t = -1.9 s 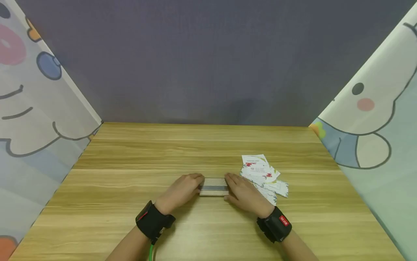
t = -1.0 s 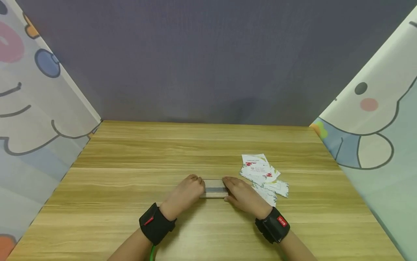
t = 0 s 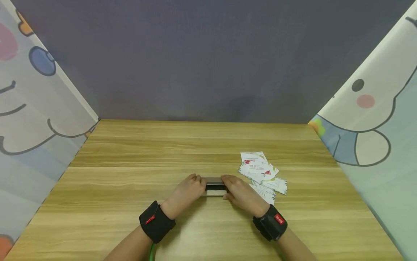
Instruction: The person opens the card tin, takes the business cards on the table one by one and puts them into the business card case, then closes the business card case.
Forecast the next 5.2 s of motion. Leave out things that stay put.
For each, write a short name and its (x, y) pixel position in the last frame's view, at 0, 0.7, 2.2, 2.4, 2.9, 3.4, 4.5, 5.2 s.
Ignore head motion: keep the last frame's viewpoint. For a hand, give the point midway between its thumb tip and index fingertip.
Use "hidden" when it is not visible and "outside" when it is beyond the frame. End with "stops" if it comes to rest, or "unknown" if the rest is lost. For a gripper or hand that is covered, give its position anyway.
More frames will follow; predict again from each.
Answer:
business card with red flowers: (257, 167) (257, 167) (257, 167) (255, 168) (256, 167) (257, 166) (215, 168) (212, 176)
left hand: (198, 186) (197, 176) unknown
right hand: (222, 190) (222, 185) (245, 174) (255, 169) (257, 168) (258, 167) (216, 164) (210, 172)

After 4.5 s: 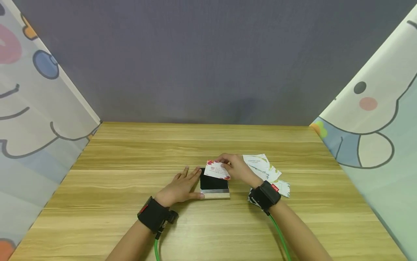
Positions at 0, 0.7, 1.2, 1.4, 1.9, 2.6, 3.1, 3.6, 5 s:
business card with red flowers: (218, 170) (214, 178) (214, 184) stops
business card with green leaf border: (259, 174) (259, 174) (259, 174) (259, 174) (259, 174) (259, 174) (250, 175) (252, 175) (239, 171)
right hand: (218, 166) (213, 174) (212, 181) (212, 182) (212, 185) (222, 177) (250, 170) (254, 175) (242, 164)

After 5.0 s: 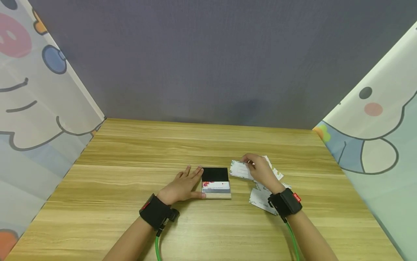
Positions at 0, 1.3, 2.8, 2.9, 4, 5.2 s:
business card with green leaf border: (242, 170) (215, 176) (214, 186) stops
right hand: (245, 165) (215, 171) (214, 187) (214, 187) (263, 178) (267, 180)

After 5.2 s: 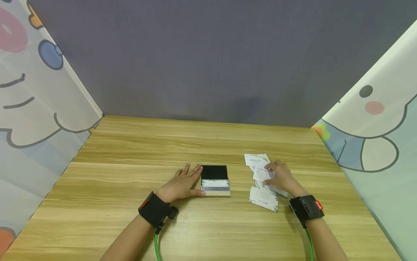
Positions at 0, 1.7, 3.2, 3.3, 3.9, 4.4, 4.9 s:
white business card with gold heading: (265, 175) (230, 171) (215, 182) stops
right hand: (267, 178) (233, 167) (214, 179) (214, 180) (214, 184) (217, 180) (241, 167)

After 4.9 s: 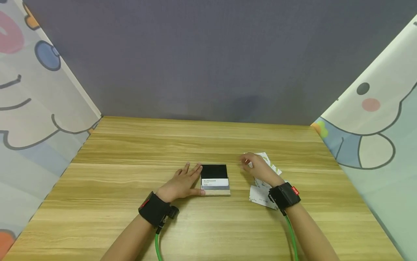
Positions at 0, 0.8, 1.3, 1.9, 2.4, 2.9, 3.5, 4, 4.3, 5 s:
white business card with yellow-green swoosh: (259, 157) (254, 159) (254, 158) (254, 159) (256, 160) (254, 161) (234, 164) (219, 171) (216, 173) (214, 181)
right hand: (240, 166) (259, 159) (258, 160) (256, 160) (257, 160) (258, 156) (236, 159) (219, 166) (214, 169) (211, 177)

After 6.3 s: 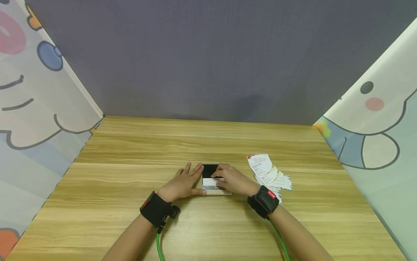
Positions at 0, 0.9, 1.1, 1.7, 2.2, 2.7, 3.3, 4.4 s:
white business card with dark text: (261, 163) (260, 164) (261, 164) (262, 164) (262, 166) (263, 167) (263, 166) (233, 166)
right hand: (213, 183) (262, 168) (265, 168) (266, 168) (266, 168) (265, 169) (266, 166) (236, 162)

